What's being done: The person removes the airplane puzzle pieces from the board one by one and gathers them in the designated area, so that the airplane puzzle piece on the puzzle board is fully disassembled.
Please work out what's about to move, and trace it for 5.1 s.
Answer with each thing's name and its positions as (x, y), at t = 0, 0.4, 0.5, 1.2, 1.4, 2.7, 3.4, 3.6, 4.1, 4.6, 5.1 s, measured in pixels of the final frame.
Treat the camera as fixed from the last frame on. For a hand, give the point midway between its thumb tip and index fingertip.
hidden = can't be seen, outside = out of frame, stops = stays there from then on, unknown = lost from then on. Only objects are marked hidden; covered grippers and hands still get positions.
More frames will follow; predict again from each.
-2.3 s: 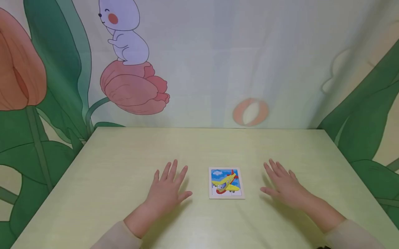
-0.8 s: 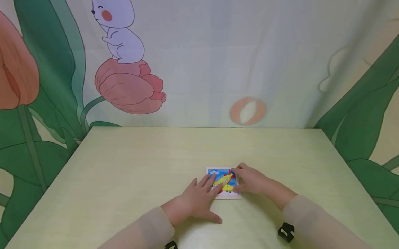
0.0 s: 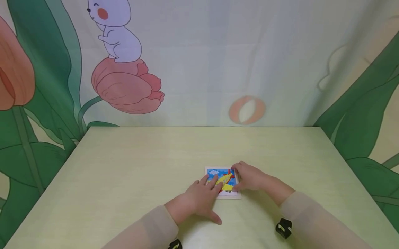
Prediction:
right hand: (229, 175) (229, 175) (228, 174) (228, 174) (229, 173) (229, 169) (230, 168) (229, 168) (229, 169) (229, 170) (229, 167)

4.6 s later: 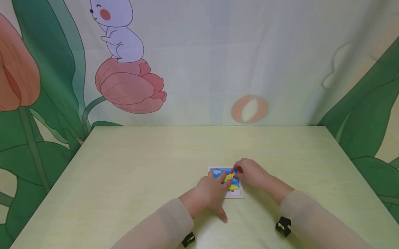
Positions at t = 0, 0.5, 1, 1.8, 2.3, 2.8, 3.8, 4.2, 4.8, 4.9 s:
puzzle piece with red and yellow airplane tail: (234, 172) (234, 172) (234, 172) (233, 172) (242, 171) (253, 175) (270, 178) (277, 179) (287, 179) (289, 179)
right hand: (231, 170) (232, 167) (232, 164) (233, 164) (241, 164) (250, 167) (267, 170) (273, 172) (281, 170) (283, 171)

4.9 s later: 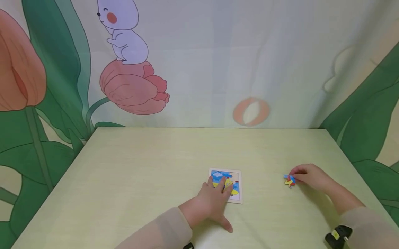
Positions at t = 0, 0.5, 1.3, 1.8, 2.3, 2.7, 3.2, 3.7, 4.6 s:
puzzle piece with red and yellow airplane tail: (290, 181) (295, 180) (301, 181) (304, 180) stops
right hand: (284, 173) (288, 172) (293, 173) (297, 172) (297, 171) (269, 169) (234, 174) (231, 176) (229, 175)

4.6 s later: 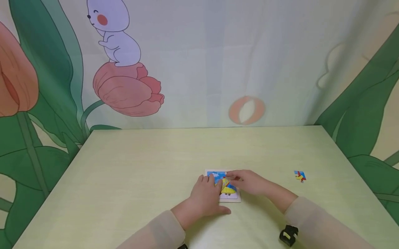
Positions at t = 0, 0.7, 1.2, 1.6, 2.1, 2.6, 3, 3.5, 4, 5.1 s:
blue sky puzzle piece: (221, 175) (221, 174) (221, 174) (221, 174) (221, 174) (223, 173) (225, 174) (227, 174) (230, 173) (241, 173)
right hand: (225, 175) (224, 170) (223, 170) (223, 170) (224, 169) (225, 168) (227, 168) (229, 169) (232, 168) (242, 168)

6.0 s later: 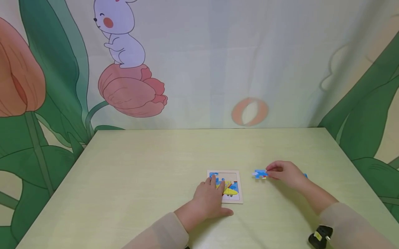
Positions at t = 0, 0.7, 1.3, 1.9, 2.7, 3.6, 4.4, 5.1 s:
blue sky puzzle piece: (261, 174) (271, 168) (273, 173) (277, 176) (280, 177) stops
right hand: (261, 168) (270, 165) (273, 168) (275, 170) (278, 171) (279, 171) (277, 163) (241, 168)

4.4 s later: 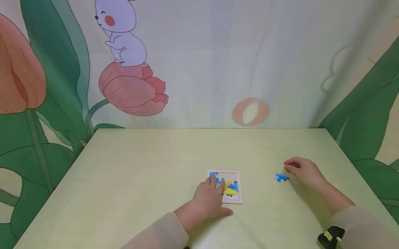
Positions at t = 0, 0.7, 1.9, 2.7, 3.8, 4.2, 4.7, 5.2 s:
blue puzzle piece with white cloud: (214, 174) (214, 174) (214, 174) (214, 176) (215, 175) (217, 174) (226, 174) (234, 174)
left hand: (226, 191) (225, 191) (217, 199) (218, 199) unknown
right hand: (277, 164) (241, 168) (217, 173) (217, 172) (216, 168) (218, 167) (227, 166) (234, 167)

